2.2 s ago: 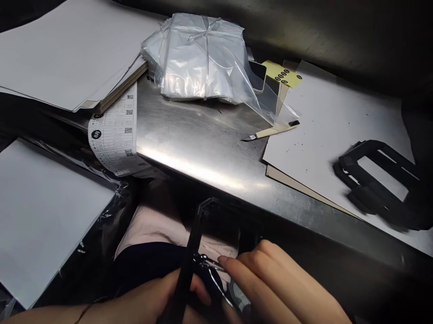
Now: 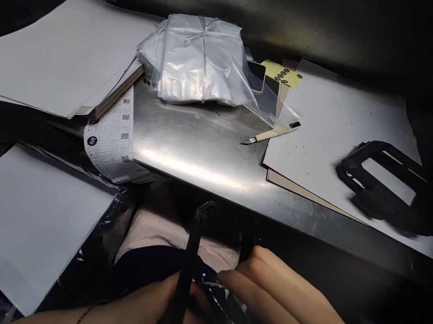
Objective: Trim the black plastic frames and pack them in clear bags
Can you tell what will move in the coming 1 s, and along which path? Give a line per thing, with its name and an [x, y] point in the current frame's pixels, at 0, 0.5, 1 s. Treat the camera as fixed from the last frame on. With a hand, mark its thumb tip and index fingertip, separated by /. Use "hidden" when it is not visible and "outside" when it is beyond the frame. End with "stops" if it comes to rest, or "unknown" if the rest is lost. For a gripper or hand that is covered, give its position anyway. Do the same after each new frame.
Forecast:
black plastic frame: [216, 265] [215, 266] [210, 258]
left hand: outside/[222, 318] [206, 312]/[227, 311] [187, 314]/[193, 304]

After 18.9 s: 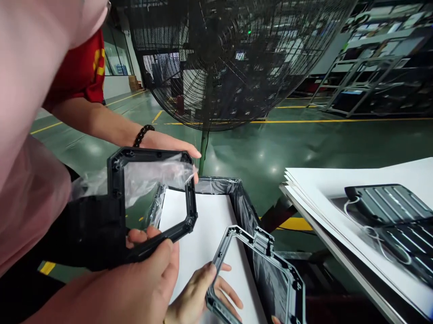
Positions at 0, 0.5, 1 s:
black plastic frame: [257, 281] [262, 299] [268, 321]

